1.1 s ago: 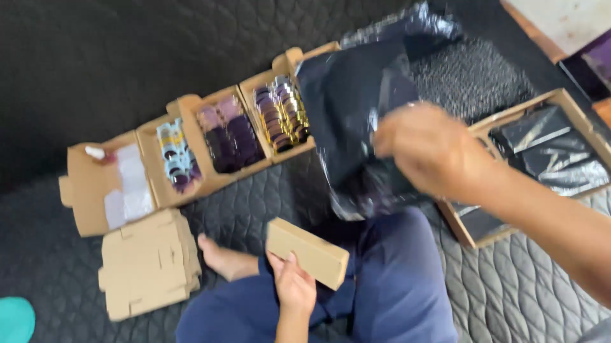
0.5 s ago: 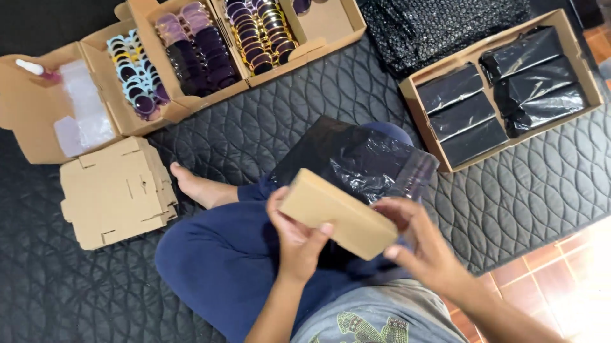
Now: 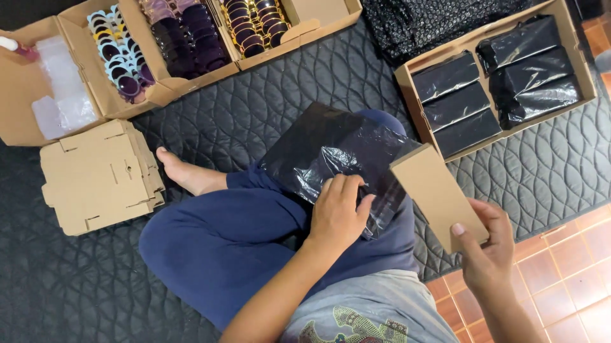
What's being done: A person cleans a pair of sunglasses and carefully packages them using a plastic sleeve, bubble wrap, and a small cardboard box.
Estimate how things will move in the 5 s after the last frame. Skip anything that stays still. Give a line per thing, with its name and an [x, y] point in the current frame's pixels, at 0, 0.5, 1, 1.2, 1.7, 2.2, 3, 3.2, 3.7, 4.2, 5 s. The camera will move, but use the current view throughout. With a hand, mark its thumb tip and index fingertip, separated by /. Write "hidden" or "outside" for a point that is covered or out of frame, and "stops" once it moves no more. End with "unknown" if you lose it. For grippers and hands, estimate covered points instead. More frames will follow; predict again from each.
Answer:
small brown cardboard box: [439, 198] [412, 225] hidden hidden hidden hidden hidden hidden hidden hidden hidden
black plastic mailer bag: [339, 164] [346, 164] [351, 179] [352, 185] [352, 185] [357, 166] [366, 175] [361, 177] [365, 179] [350, 169] [352, 168]
left hand: [369, 197]/[360, 185] [369, 204]/[363, 213] [414, 244]/[398, 248] [319, 211]/[296, 205] [325, 190]/[317, 179] [328, 188]/[317, 178] [307, 190]/[312, 184] [306, 188]/[306, 189] [303, 187]/[308, 184] [312, 204]/[299, 184] [289, 183]/[288, 175]
right hand: [459, 227]/[469, 203] [422, 238]/[424, 211] [389, 231]/[386, 218] [386, 227]/[373, 204] [398, 219]/[373, 194] [422, 215]/[381, 188] [426, 184]/[429, 180] [435, 178]/[443, 166] [385, 218]/[369, 202] [378, 185]/[373, 159] [440, 153]/[444, 132]

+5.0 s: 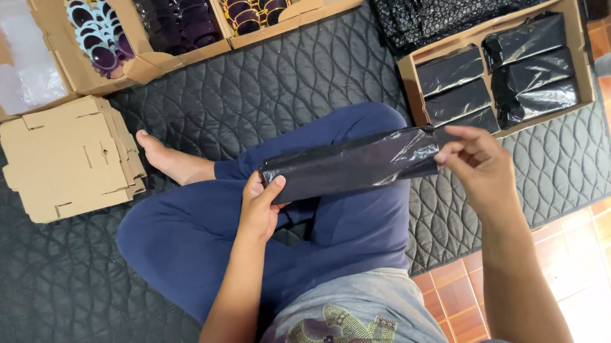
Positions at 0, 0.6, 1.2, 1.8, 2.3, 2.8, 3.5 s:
black plastic mailer bag: [348, 165] [349, 165] [328, 172] [372, 163] [371, 157] [369, 161] [520, 90]
left hand: [281, 177]/[280, 167] [280, 176]/[274, 164] [281, 178]/[283, 168] [338, 189]/[348, 162] [337, 178]/[340, 151] [338, 175]/[332, 155] [413, 121]/[389, 83]
right hand: [441, 154]/[447, 133] [437, 152]/[449, 129] [388, 190]/[377, 139] [384, 171]/[380, 149] [382, 176]/[373, 159] [429, 178]/[442, 128] [533, 124]/[557, 109]

